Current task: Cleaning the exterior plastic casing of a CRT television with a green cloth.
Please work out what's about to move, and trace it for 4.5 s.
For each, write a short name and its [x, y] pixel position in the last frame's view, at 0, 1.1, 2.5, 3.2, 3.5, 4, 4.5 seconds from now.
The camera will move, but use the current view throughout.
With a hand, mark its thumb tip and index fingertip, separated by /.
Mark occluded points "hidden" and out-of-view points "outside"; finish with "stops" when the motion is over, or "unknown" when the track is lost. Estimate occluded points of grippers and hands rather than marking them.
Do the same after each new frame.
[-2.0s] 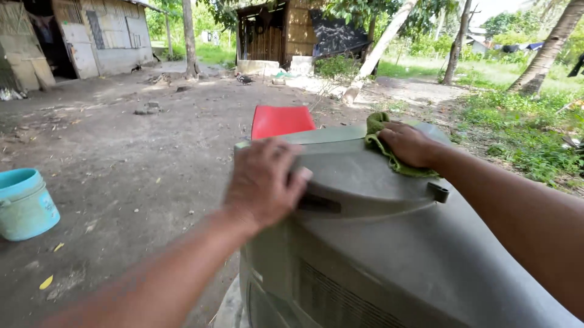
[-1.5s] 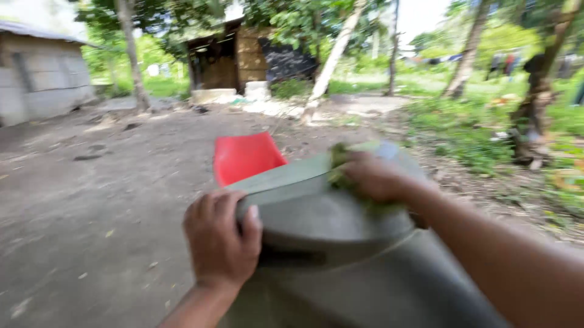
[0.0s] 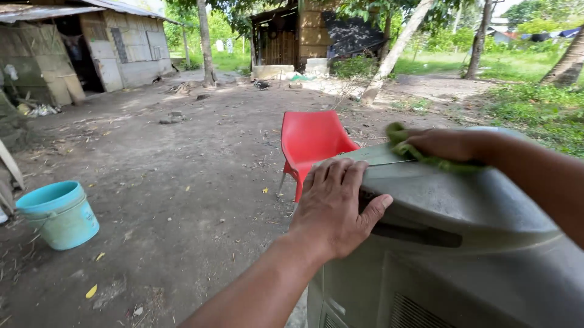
green cloth: [420, 150] [419, 141] [446, 172] [488, 154] [411, 183] [426, 139] [446, 136]
left hand: [389, 199]/[358, 159] [369, 194]/[339, 156] [370, 211]/[346, 158] [372, 207]/[343, 156] [374, 205]/[340, 157] [379, 197]/[342, 157] [377, 209]/[345, 159]
right hand: [407, 142]/[390, 143] [421, 132]/[410, 132] [440, 158]/[423, 157] [468, 138]/[466, 147] [393, 160]/[381, 139] [417, 130]/[413, 137] [440, 126]/[437, 136]

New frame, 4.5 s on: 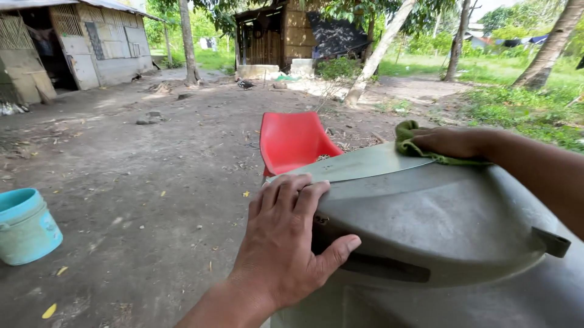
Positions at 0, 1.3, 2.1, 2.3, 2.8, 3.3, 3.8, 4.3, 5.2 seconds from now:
green cloth: [427, 148] [444, 150] [432, 177] [431, 193] [384, 211] [391, 200] [440, 181] [403, 190] [397, 199]
left hand: [353, 242]/[319, 183] [359, 240]/[328, 182] [348, 236]/[319, 181] [332, 208]/[319, 182] [307, 187]/[300, 175] [291, 179]/[292, 174] [290, 179]/[299, 176] stops
right hand: [421, 137]/[418, 147] [425, 144]/[414, 148] [415, 161]/[412, 160] [424, 176]/[413, 158] [371, 191]/[373, 163] [377, 184]/[383, 174] [425, 166]/[433, 150] [390, 172]/[389, 155] [387, 186]/[376, 163]

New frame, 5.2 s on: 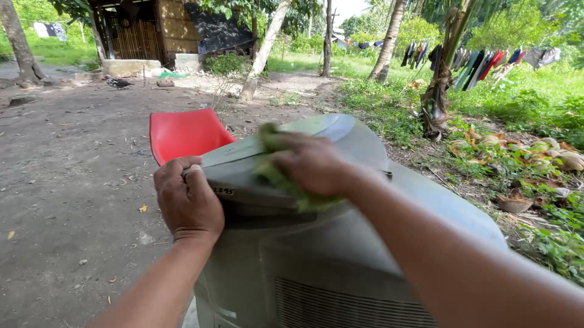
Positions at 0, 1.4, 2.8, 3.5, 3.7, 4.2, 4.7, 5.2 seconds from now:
green cloth: [287, 171] [269, 194] [466, 214] [422, 235] [471, 221] [368, 248] [416, 243] [340, 241]
grey CRT television: [324, 228] [324, 228] [324, 228] [324, 228] [324, 228] [324, 228] [302, 231] [316, 221]
left hand: [193, 168]/[198, 162] [195, 167]/[200, 164] [202, 170]/[205, 167] [217, 170]/[211, 166] [222, 169]/[215, 164] [297, 188]/[276, 158] [493, 272]/[453, 217] [366, 241]/[346, 197]
right hand: [277, 161]/[267, 145] [259, 195]/[258, 147] [464, 221]/[455, 208] [422, 235]/[435, 208] [466, 212]/[463, 204] [395, 197]/[397, 188] [419, 183]/[412, 180] [418, 181]/[411, 178]

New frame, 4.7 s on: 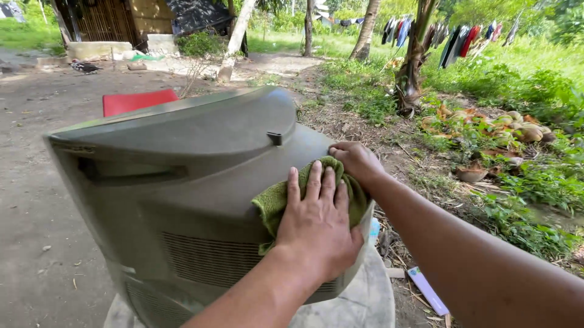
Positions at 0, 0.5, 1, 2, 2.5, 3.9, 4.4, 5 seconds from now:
green cloth: [301, 202] [220, 203] [212, 190] [237, 198] [282, 186] [270, 195] [361, 180] [258, 190]
grey CRT television: [219, 200] [224, 189] [261, 174] [327, 172] stops
left hand: [361, 223]/[338, 177] [248, 202]/[233, 162] [237, 193]/[201, 158] [255, 186]/[200, 176] [307, 169]/[267, 154] [293, 171]/[250, 163] [383, 175]/[357, 151] [281, 171]/[236, 166]
right hand: [331, 150]/[331, 148] [327, 148]/[326, 146] [284, 106]/[281, 95] [282, 111]/[278, 92] [282, 110]/[278, 91] [285, 112]/[280, 93] stops

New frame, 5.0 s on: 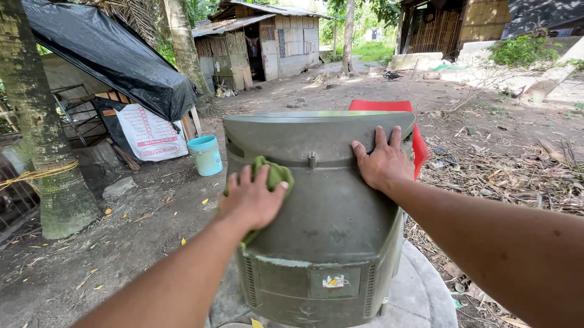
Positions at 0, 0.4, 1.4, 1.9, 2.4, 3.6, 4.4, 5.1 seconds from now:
green cloth: [260, 187] [252, 181] [266, 199] [257, 179] [339, 244] [279, 202] [261, 184] [313, 231]
left hand: [284, 185]/[266, 165] [275, 179]/[258, 160] [309, 194]/[293, 166] [276, 176]/[254, 159] [395, 260]/[365, 209] [328, 199]/[300, 169] [280, 176]/[259, 160] [368, 233]/[346, 190]

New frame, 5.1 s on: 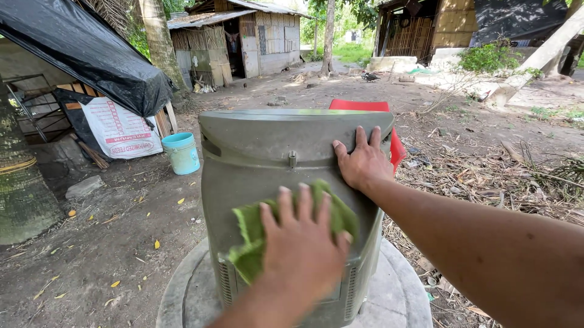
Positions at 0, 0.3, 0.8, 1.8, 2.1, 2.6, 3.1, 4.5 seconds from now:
green cloth: [290, 232] [320, 250] [235, 178] [322, 239] [260, 209] [235, 177] [336, 235] [335, 235]
left hand: [345, 233]/[324, 190] [371, 256]/[352, 212] [255, 171]/[231, 156] [367, 252]/[361, 209] [301, 202]/[286, 174] [245, 173]/[227, 158] [381, 251]/[372, 205] [393, 260]/[373, 204]

